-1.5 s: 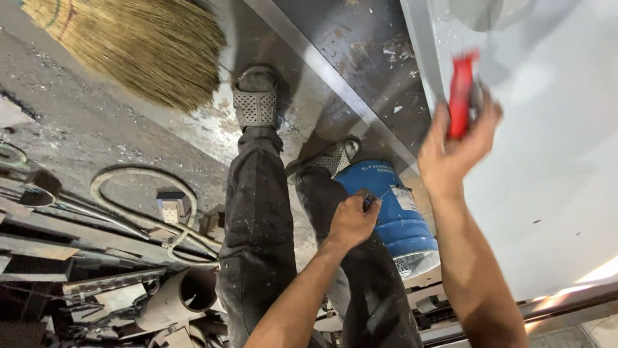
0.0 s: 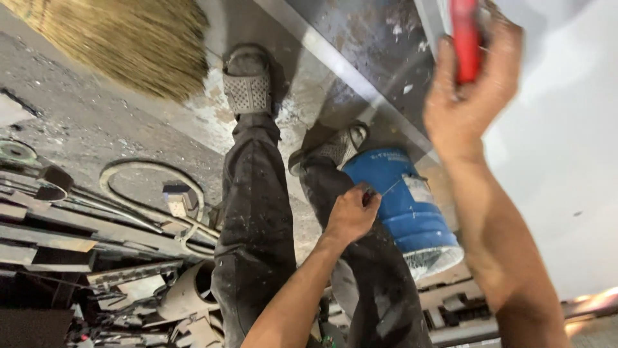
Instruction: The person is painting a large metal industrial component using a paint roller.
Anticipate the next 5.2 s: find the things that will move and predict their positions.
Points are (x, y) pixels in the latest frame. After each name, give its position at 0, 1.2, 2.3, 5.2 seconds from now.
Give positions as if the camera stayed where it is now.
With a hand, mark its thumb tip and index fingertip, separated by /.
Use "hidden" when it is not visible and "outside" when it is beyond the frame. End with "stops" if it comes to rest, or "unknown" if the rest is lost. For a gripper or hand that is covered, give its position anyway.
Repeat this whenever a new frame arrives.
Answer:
small paint roller with red handle: (464, 19) outside (401, 52) outside
small dark hand tool: (368, 197) (364, 194) (358, 198) (356, 174)
left hand: (379, 197)/(371, 199) (378, 194)/(371, 197) (374, 197)/(360, 201) (371, 175)/(362, 179)
right hand: (453, 49)/(483, 16) (372, 44)/(368, 27) (422, 94)/(411, 86) outside

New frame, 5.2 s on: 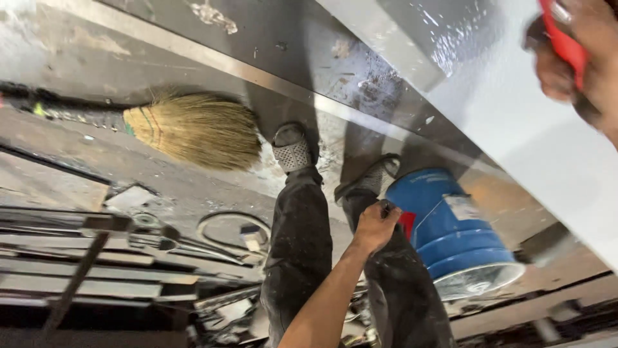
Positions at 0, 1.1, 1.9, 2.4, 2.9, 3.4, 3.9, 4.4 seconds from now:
small paint roller with red handle: (550, 15) hidden (465, 125) (516, 295) (427, 305) (413, 272) stops
large paint roller with black handle: hidden hidden hidden hidden hidden hidden (418, 257) (428, 287)
small dark hand tool: (386, 210) (383, 221) (373, 231) (352, 236) (330, 241) (310, 235) (282, 228) (284, 258)
left hand: (398, 210)/(393, 212) (398, 221)/(389, 224) (389, 230)/(376, 233) (347, 237)/(341, 241) (332, 246)/(329, 245) (333, 235)/(323, 231) (287, 231)/(281, 216) (288, 262)/(282, 251)
right hand: (557, 9)/(529, 52) (462, 74)/(462, 70) (474, 152)/(480, 135) (498, 329)/(490, 314) (382, 301)/(382, 297) (384, 295)/(383, 288) (424, 287)/(429, 286) (415, 334)/(416, 334)

